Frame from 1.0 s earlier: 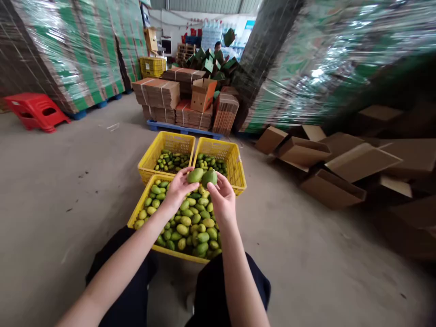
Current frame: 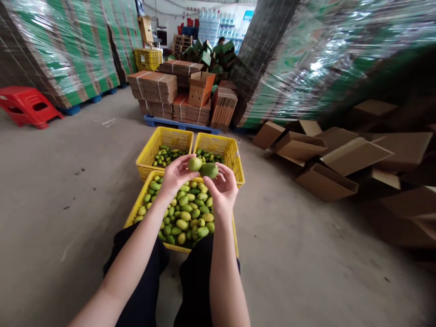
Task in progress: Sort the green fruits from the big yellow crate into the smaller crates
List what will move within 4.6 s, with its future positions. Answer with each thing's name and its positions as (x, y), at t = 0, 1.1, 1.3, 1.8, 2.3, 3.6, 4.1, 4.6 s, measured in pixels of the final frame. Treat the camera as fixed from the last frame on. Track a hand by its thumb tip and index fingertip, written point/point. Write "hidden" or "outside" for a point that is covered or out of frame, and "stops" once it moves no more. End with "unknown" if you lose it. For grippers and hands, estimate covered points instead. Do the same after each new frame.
dark green mango: (209, 170) (199, 174) (197, 173) (211, 177) (204, 173) (203, 187) (205, 182) (202, 185)
light green mango: (195, 164) (187, 169) (185, 171) (181, 169) (188, 170) (179, 174) (187, 168) (188, 172)
left hand: (200, 173)/(194, 158) (190, 175)/(193, 161) (189, 165)/(189, 162) (185, 158)/(185, 162) (182, 162)/(191, 164) (174, 164)/(180, 166) (183, 164)/(192, 162) (188, 165)/(192, 166)
right hand: (206, 176)/(214, 167) (195, 177)/(201, 166) (197, 176)/(201, 168) (204, 170)/(212, 171) (211, 169)/(206, 167) (203, 174)/(200, 177) (208, 180)/(207, 173) (203, 179)/(205, 177)

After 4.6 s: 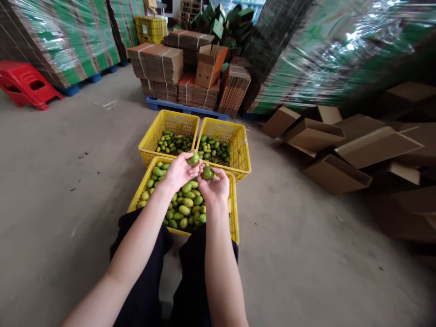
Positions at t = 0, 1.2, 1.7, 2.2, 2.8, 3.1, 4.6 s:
dark green mango: (208, 173) (217, 165) (211, 158) (212, 166) (208, 168) (208, 171) (241, 196)
light green mango: (193, 159) (193, 148) (198, 149) (188, 156) (184, 163) (186, 165) hidden
left hand: (193, 152)/(198, 153) (200, 153)/(189, 141) (201, 156)/(199, 142) (186, 142)/(196, 146) (178, 154)/(182, 143) (178, 156)/(186, 144) (154, 189)/(152, 191)
right hand: (209, 167)/(212, 165) (212, 159)/(221, 159) (202, 161)/(217, 151) (218, 158)/(211, 154) (222, 159)/(215, 156) (222, 164)/(216, 158) (243, 189)/(239, 184)

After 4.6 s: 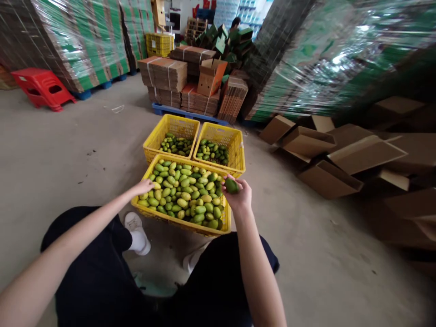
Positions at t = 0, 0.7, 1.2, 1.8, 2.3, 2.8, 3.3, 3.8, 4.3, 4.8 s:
dark green mango: (232, 185) (213, 155) hidden hidden hidden hidden hidden hidden hidden hidden
plump yellowish mango: hidden hidden hidden hidden (190, 195) (195, 191) (199, 175) (215, 166) (220, 159) (208, 164)
yellow-green mango: hidden hidden hidden hidden hidden hidden (183, 163) (200, 162) (207, 155) (194, 159)
left hand: (156, 181)/(154, 182) (151, 200)/(152, 199) (145, 202)/(148, 194) (152, 192)/(150, 192) (162, 195)/(160, 195) (155, 201)/(153, 197) (182, 167)/(183, 159) (202, 168)/(204, 156) (211, 162)/(211, 150) (192, 151)/(204, 155)
right hand: (233, 180)/(230, 176) (221, 152)/(217, 154) (194, 196)/(192, 198) (183, 203)/(184, 201) (178, 198)/(182, 195) (183, 192)/(188, 191) (192, 179)/(199, 174) (207, 170)/(216, 162) (211, 161)/(220, 153) (212, 153)/(199, 161)

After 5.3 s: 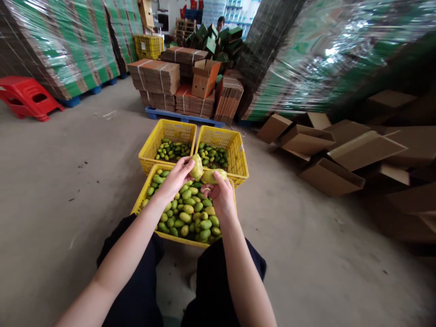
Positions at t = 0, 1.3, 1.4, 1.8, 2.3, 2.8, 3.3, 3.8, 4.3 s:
plump yellowish mango: (215, 176) (212, 180) (211, 178) (210, 180) (212, 179) (211, 182) (211, 183) (207, 185) (207, 188)
yellow-green mango: (196, 167) (197, 168) (196, 169) (197, 172) (189, 167) (185, 171) (186, 174) stops
left hand: (196, 160)/(196, 160) (197, 165)/(201, 155) (199, 171)/(200, 158) (200, 176)/(204, 166) (183, 165)/(193, 164) (190, 156)/(189, 164) (184, 161)/(195, 162) (187, 161)/(188, 165) (187, 160)/(188, 165)
right hand: (213, 170)/(211, 174) (209, 176)/(206, 168) (201, 180)/(208, 165) (198, 181)/(206, 166) (220, 167)/(206, 179) (216, 169)/(209, 174) (215, 170)/(205, 173) (209, 169)/(205, 178) (205, 174)/(207, 179)

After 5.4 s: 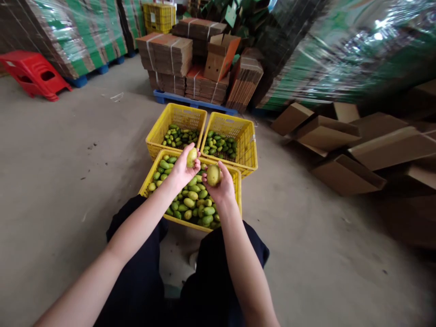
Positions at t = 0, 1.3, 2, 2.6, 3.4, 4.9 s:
plump yellowish mango: (213, 175) (223, 187) (213, 173) (225, 171) (221, 170) (217, 172)
yellow-green mango: (191, 157) (199, 180) (193, 167) (197, 160) (194, 161) (189, 166)
left hand: (195, 145)/(198, 148) (195, 160)/(199, 172) (190, 164)/(197, 158) (195, 149)/(200, 154) (192, 148)/(201, 153) (188, 158)/(196, 150)
right hand: (216, 160)/(212, 165) (219, 166)/(219, 177) (218, 170)/(213, 165) (230, 158)/(225, 166) (228, 156)/(219, 164) (228, 164)/(223, 159)

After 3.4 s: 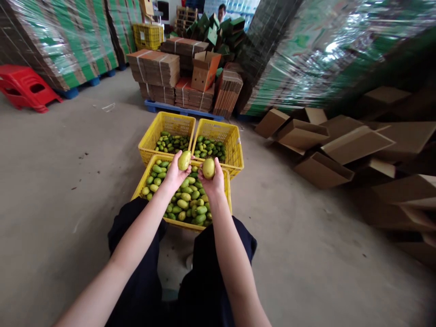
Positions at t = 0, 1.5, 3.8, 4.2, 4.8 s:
plump yellowish mango: (208, 168) (206, 170) (209, 137) hidden hidden
left hand: (182, 149)/(190, 154) (179, 158)/(185, 151) (156, 209)/(156, 202) stops
right hand: (214, 155)/(207, 162) (214, 162)/(210, 157) (230, 142)/(229, 141) (198, 208)/(196, 202) (198, 203)/(201, 203)

